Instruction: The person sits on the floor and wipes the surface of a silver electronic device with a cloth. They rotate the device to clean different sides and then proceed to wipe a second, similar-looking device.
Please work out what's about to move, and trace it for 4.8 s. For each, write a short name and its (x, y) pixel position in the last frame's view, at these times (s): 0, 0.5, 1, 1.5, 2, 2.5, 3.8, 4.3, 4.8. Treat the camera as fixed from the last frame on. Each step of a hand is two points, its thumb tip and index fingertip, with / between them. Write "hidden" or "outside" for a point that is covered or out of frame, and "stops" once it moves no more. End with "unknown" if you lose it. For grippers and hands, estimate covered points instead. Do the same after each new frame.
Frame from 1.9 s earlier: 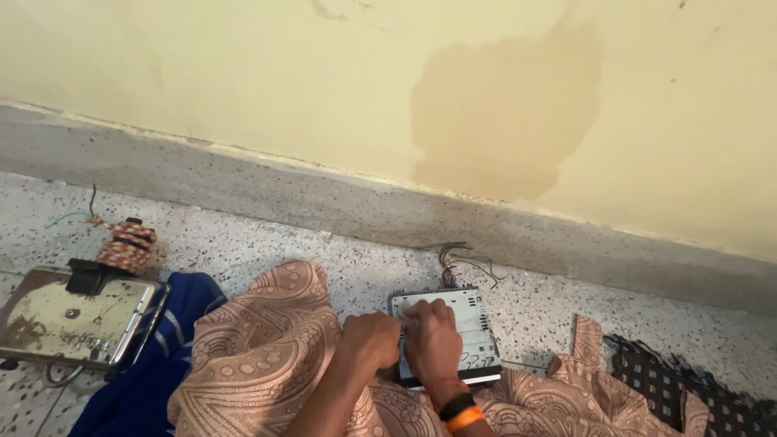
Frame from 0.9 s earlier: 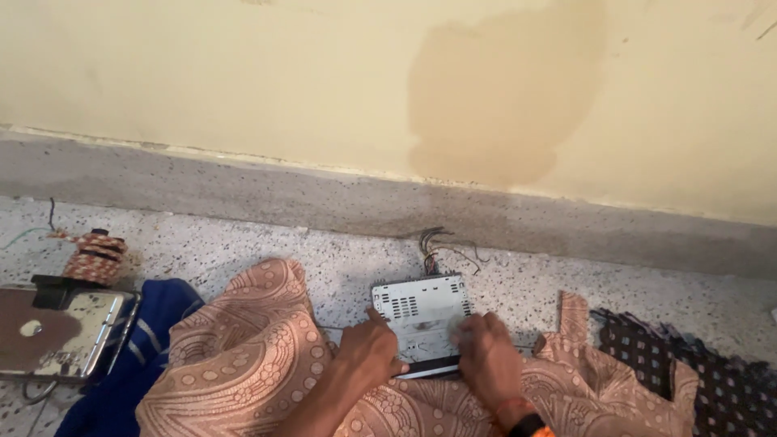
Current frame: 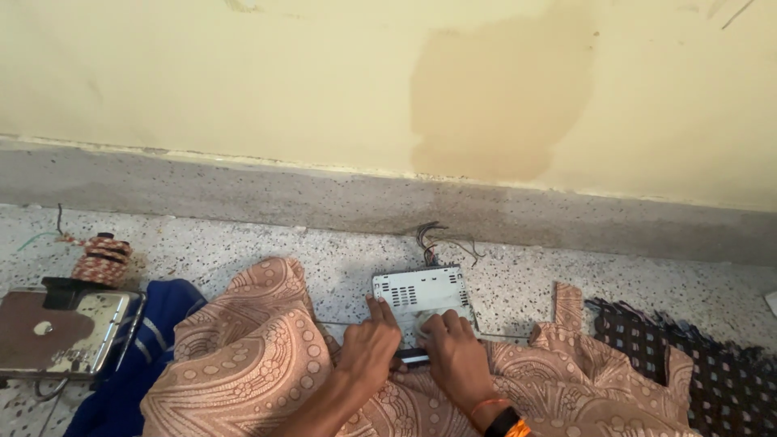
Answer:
small pale wiping cloth: (426, 322) (455, 329) (434, 339) (408, 346) (431, 329) (435, 321) (427, 319) (467, 309) (464, 307)
left hand: (368, 336)/(379, 293) (369, 352)/(375, 321) (381, 361)/(369, 291) (371, 351)/(370, 338) (374, 354)/(368, 341) (373, 337)/(373, 335) (367, 342)/(369, 335) (362, 342)/(364, 341) (365, 344)/(364, 325)
right hand: (428, 342)/(430, 330) (449, 344)/(464, 335) (428, 351)/(440, 330) (404, 355)/(405, 337) (431, 336)/(441, 327) (437, 324)/(433, 309) (431, 331)/(428, 305) (466, 317)/(474, 301) (468, 317)/(474, 304)

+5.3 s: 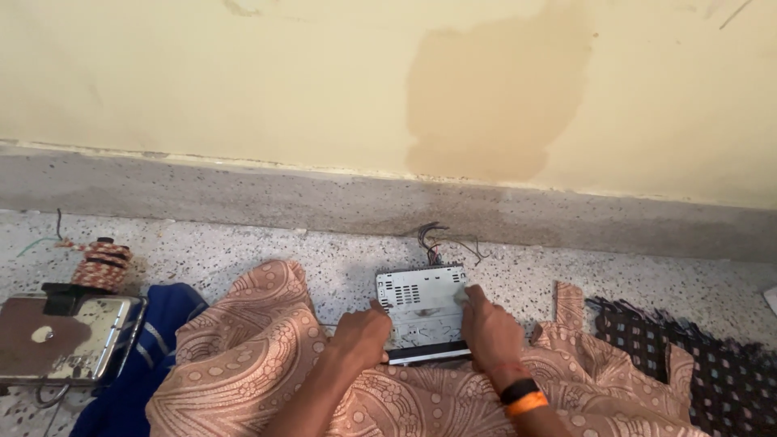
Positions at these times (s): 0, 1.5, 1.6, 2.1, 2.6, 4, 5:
small pale wiping cloth: (463, 295) (392, 300) (385, 285) (396, 324) (387, 283) (481, 324) (479, 320)
left hand: (370, 347)/(371, 340) (382, 349)/(381, 328) (386, 352)/(381, 324) (371, 324)/(374, 321) (367, 324)/(371, 320) (384, 334)/(374, 334) (407, 336)/(377, 303)
right hand: (465, 303)/(468, 295) (393, 313)/(393, 302) (385, 297)/(391, 286) (394, 343)/(396, 324) (386, 289)/(390, 284) (485, 328)/(489, 321) (475, 325)/(480, 314)

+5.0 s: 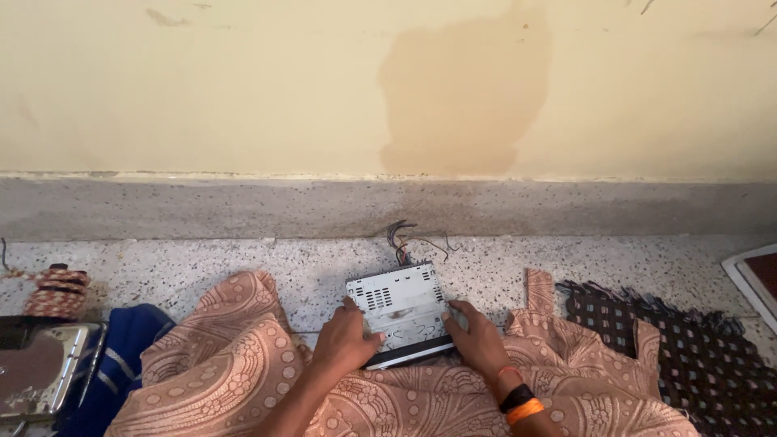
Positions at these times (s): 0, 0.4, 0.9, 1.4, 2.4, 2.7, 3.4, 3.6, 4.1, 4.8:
silver car stereo with wires: (399, 314) (400, 314) (385, 312) (378, 312) (398, 314) (399, 305) (400, 303) stops
small pale wiping cloth: (452, 314) (456, 311) (435, 307) (405, 328) (374, 308) (379, 300) (396, 298) (383, 311) (380, 312) (391, 310)
left hand: (381, 337)/(350, 306) (384, 349)/(342, 294) (378, 304)/(337, 296) (367, 296)/(341, 294) (367, 281)/(386, 299) (362, 277)/(376, 302) (352, 266)/(382, 289) (350, 266)/(381, 288) (353, 271)/(377, 291) (362, 280)/(371, 288)
right hand: (447, 320)/(454, 308) (455, 319)/(451, 311) (427, 341)/(425, 314) (386, 380)/(393, 337) (348, 361)/(361, 314) (367, 340)/(364, 308) (423, 317)/(398, 296) (423, 331)/(384, 311) (422, 350)/(382, 318) (431, 337)/(393, 318)

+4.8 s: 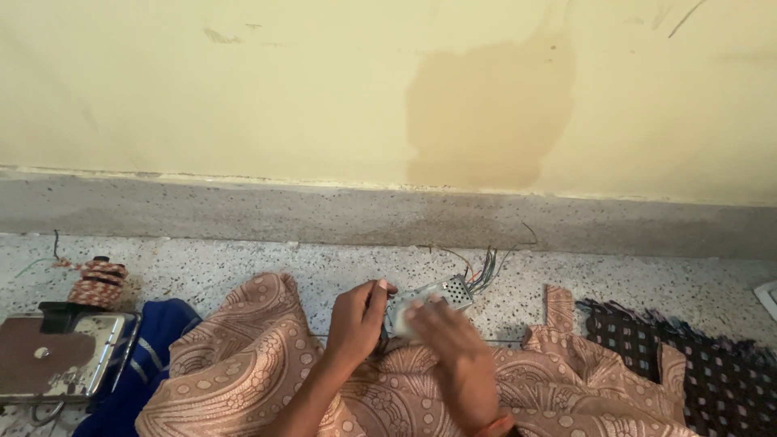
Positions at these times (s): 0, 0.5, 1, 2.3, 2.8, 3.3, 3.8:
small pale wiping cloth: (410, 316) (402, 319) (405, 309) (444, 283) (399, 306) (387, 311) (430, 290)
left hand: (384, 284)/(391, 293) (382, 281)/(393, 293) (386, 285)/(378, 296) (391, 353)/(379, 304) (385, 349)/(377, 308) (384, 343)/(380, 308) (396, 354)/(382, 305)
right hand: (449, 345)/(413, 323) (440, 332)/(403, 318) (441, 336)/(406, 313) (469, 318)/(439, 282) (439, 344)/(399, 312) (427, 354)/(382, 317) (466, 341)/(428, 297)

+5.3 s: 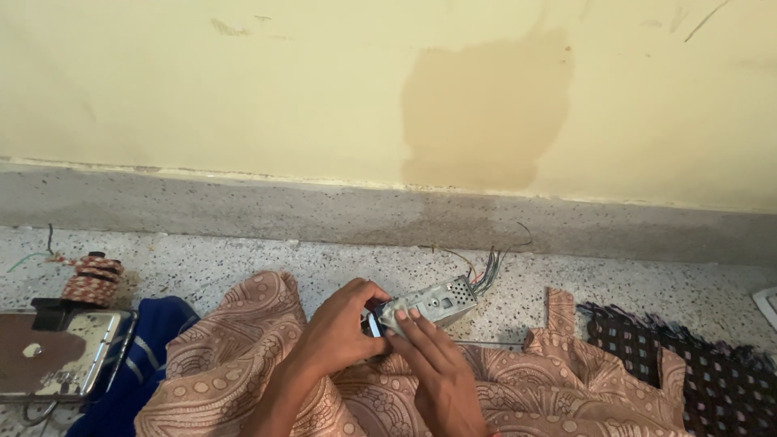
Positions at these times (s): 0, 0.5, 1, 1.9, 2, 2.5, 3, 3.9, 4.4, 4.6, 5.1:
small pale wiping cloth: (395, 316) (387, 313) (432, 297) (480, 305) (479, 305) (477, 304) (413, 312) (425, 294) (388, 315) (414, 296) (409, 311)
right hand: (429, 363)/(399, 335) (413, 363)/(387, 329) (468, 352)/(429, 306) (477, 323)/(475, 284) (477, 325)/(472, 284) (480, 326)/(470, 285) (438, 347)/(408, 321) (462, 337)/(428, 294) (424, 369)/(385, 333) (454, 341)/(417, 298) (445, 354)/(404, 321)

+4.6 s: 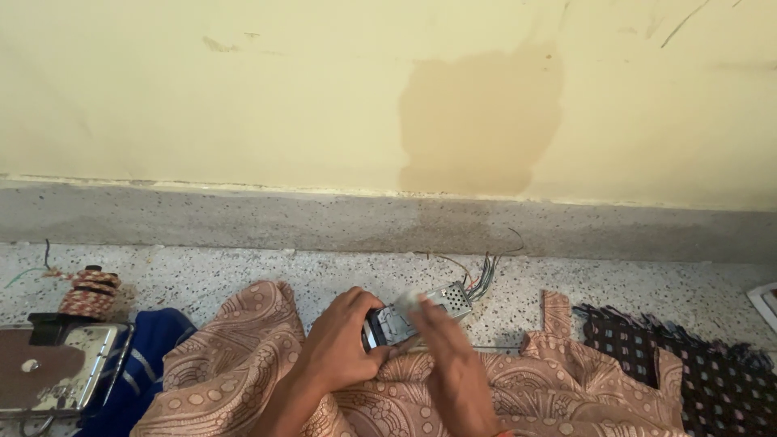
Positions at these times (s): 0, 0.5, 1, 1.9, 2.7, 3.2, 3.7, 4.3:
silver car stereo with wires: (416, 318) (418, 318) (418, 319) (417, 316) (413, 317) (415, 309) (414, 305) (399, 295)
small pale wiping cloth: (409, 303) (404, 318) (447, 296) (382, 319) (437, 300) (454, 292) (439, 299) (419, 306)
left hand: (380, 355)/(377, 315) (381, 358)/(380, 309) (386, 357)/(379, 314) (371, 355)/(374, 315) (390, 347)/(376, 307) (397, 314)/(376, 279) (394, 305)/(374, 273) (377, 286)/(354, 257)
right hand: (450, 348)/(412, 305) (441, 360)/(399, 328) (454, 347)/(443, 304) (415, 372)/(386, 345) (443, 326)/(434, 306) (456, 330)/(454, 302) (436, 336)/(433, 315) (417, 365)/(418, 321)

